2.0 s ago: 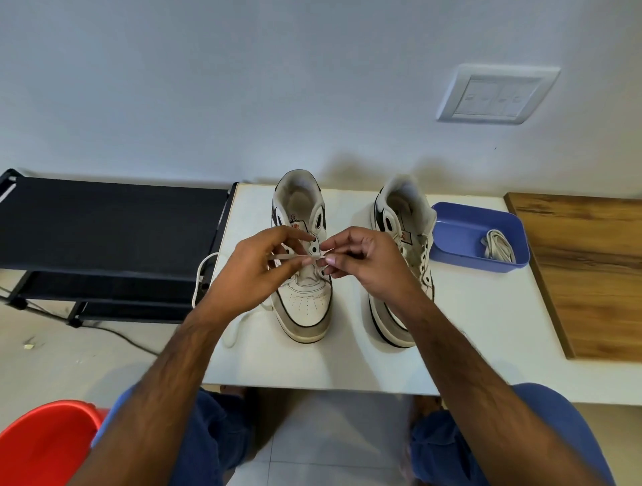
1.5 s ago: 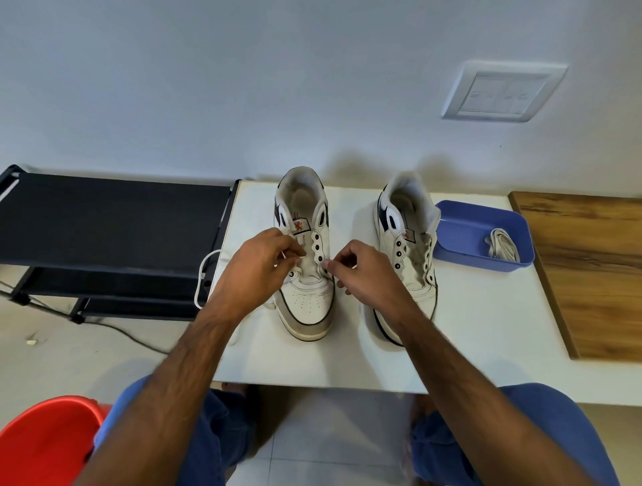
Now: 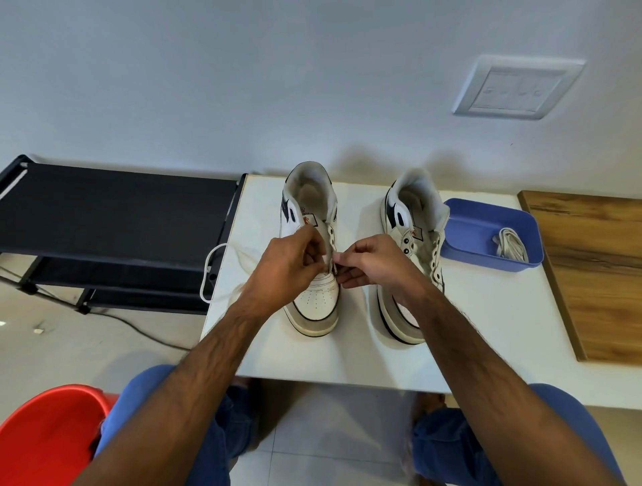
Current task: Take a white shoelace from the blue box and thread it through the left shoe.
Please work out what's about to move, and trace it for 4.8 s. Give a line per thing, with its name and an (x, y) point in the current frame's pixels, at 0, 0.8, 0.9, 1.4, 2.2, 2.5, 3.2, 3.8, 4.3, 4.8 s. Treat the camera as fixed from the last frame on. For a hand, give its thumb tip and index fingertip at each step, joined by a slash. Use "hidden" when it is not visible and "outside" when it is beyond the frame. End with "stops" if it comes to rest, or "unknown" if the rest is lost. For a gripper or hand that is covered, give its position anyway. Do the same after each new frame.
white shoelace: (244, 265) (244, 261) (244, 262) (335, 264) (353, 264) (339, 262) (340, 262) (357, 245) (377, 276) (359, 275)
left hand: (322, 269)/(320, 256) (342, 278)/(335, 258) (343, 277)/(332, 257) (339, 285)/(336, 255) (336, 286)/(335, 253) (338, 288)/(336, 253) (348, 282)/(334, 254) (338, 281)/(332, 253) stops
right hand: (339, 263)/(339, 268) (344, 262)/(350, 262) (359, 250)/(364, 250) (352, 259)/(351, 258) (374, 233)/(377, 231) (344, 256)/(351, 269) (342, 255)/(354, 257) (385, 223)/(401, 235) (365, 227)/(373, 244) (350, 250)/(360, 264)

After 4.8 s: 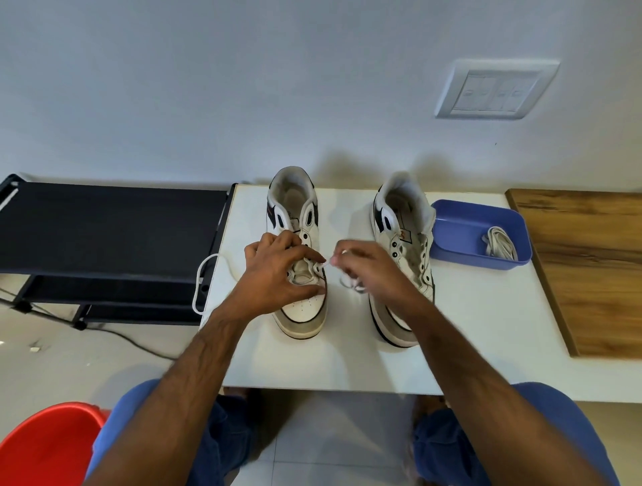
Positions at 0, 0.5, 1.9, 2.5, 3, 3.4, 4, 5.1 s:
white shoelace: (346, 281) (325, 262) (288, 214) hidden hidden hidden hidden (319, 272)
left hand: (325, 287)/(320, 257) (244, 262)/(260, 235) (294, 33)/(282, 43) unknown
right hand: (336, 256)/(347, 270) (360, 227)/(358, 232) (418, 165)/(401, 150) unknown

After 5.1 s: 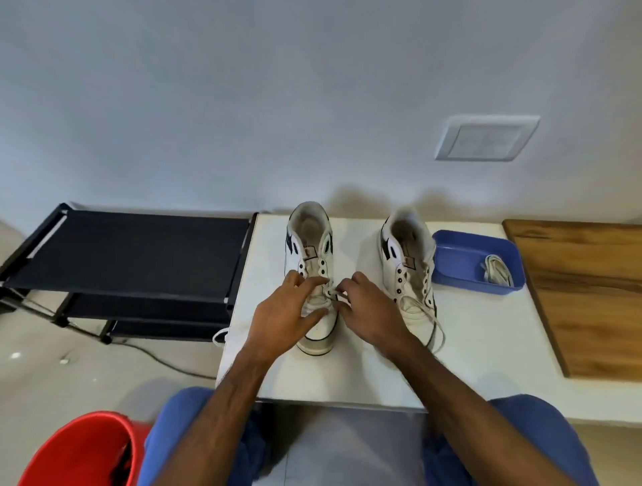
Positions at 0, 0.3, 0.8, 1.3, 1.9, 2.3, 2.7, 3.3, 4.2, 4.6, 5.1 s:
white shoelace: (333, 296) (327, 297) (323, 293) (312, 297) (319, 303) (323, 311) (325, 311) (323, 310) (329, 308) (333, 301) (343, 300)
white sneaker: (312, 277) (311, 277) (311, 278) (311, 278) (315, 287) stops
left hand: (329, 308)/(325, 278) (338, 311)/(331, 283) (331, 304)/(327, 275) (293, 275)/(303, 265) (319, 296)/(323, 288) (323, 303)/(325, 295) (322, 303)/(324, 296) (322, 305)/(324, 300) (328, 303)/(328, 297) (336, 306)/(337, 285) (311, 284)/(334, 281)
right hand: (337, 299)/(338, 294) (328, 294)/(334, 301) (334, 278)/(341, 294) (325, 281)/(332, 272) (322, 295)/(338, 290) (331, 304)/(338, 296) (337, 302)/(336, 295) (329, 300)/(336, 294) (339, 303)/(338, 295) (345, 294)/(343, 294) (344, 285)/(346, 293)

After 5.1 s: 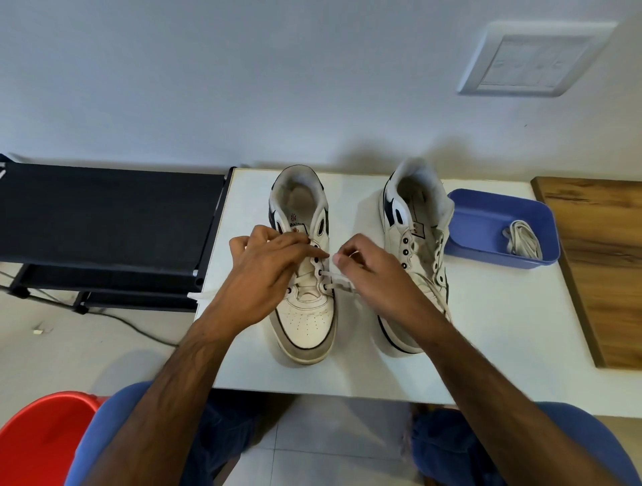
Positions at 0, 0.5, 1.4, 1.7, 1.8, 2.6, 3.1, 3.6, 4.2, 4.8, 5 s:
white shoelace: (334, 278) (353, 267) (306, 279) (306, 279) (325, 272) (344, 282) (346, 269) (352, 270) (388, 247) (357, 253) (308, 270)
left hand: (293, 257)/(323, 253) (268, 260)/(321, 254) (292, 247)/(290, 209) (296, 249)/(290, 209) (297, 250)/(291, 209) (301, 260)/(291, 210) (310, 262)/(288, 210) (299, 273)/(294, 213) (345, 303)/(332, 287) (339, 253)/(343, 262) (270, 201)/(277, 215)
right hand: (335, 258)/(338, 268) (391, 213)/(399, 233) (325, 266)/(338, 262) (325, 274)/(330, 273) (338, 251)/(340, 253) (344, 242)/(350, 244) (337, 245)/(335, 241) (347, 235)/(337, 235) (384, 215)/(380, 201) (376, 227)/(364, 217) (354, 246)/(347, 232)

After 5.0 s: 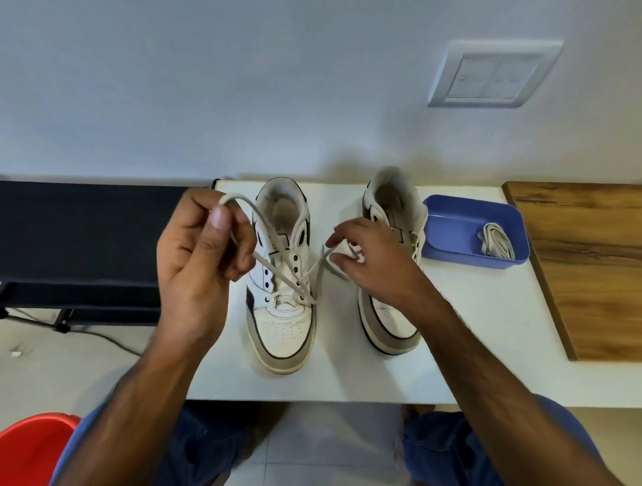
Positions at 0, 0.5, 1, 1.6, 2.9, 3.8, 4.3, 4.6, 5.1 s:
white shoelace: (286, 276) (276, 218) (289, 242) (318, 246) (289, 315) (284, 322) (278, 318) (274, 315) (271, 313)
left hand: (241, 210)/(248, 223) (225, 222)/(228, 236) (227, 246)/(223, 252) (329, 271)/(311, 267) (284, 265)/(270, 243) (279, 262)/(251, 265) (261, 269)/(250, 268) stops
right hand: (333, 252)/(326, 239) (344, 217)/(354, 244) (393, 193)/(383, 209) (335, 229)/(300, 217) (293, 275)/(284, 266) (283, 277)/(288, 275) (268, 277)/(268, 273) stops

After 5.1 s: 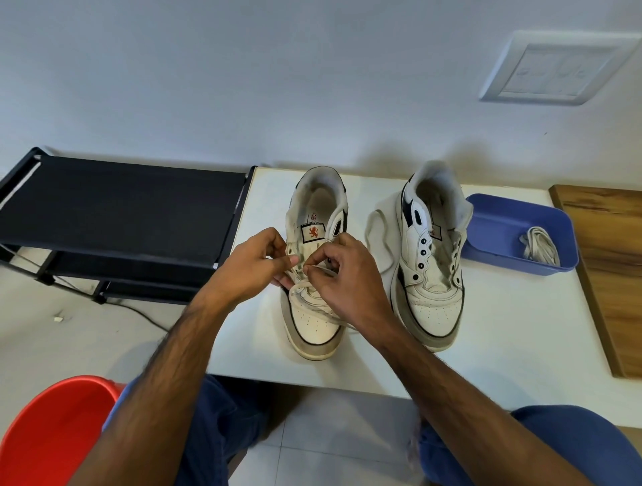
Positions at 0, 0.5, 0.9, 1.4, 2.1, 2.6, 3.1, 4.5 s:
white shoelace: (307, 300) (305, 288) (304, 288) (300, 286) (261, 248) (295, 285) (240, 240) (312, 279)
left hand: (297, 256)/(286, 254) (300, 274)/(293, 268) (273, 251)/(266, 260) (285, 242)/(273, 254) (161, 200)/(164, 225) (302, 278)/(291, 272) (179, 198)/(186, 217) (288, 269)/(286, 267)
right hand: (304, 267)/(307, 264) (306, 266)/(304, 263) (307, 254)/(309, 267) (308, 255)/(312, 275) (315, 263)/(315, 277) (317, 264)/(312, 275) (317, 265)/(314, 277) (345, 271)/(346, 273)

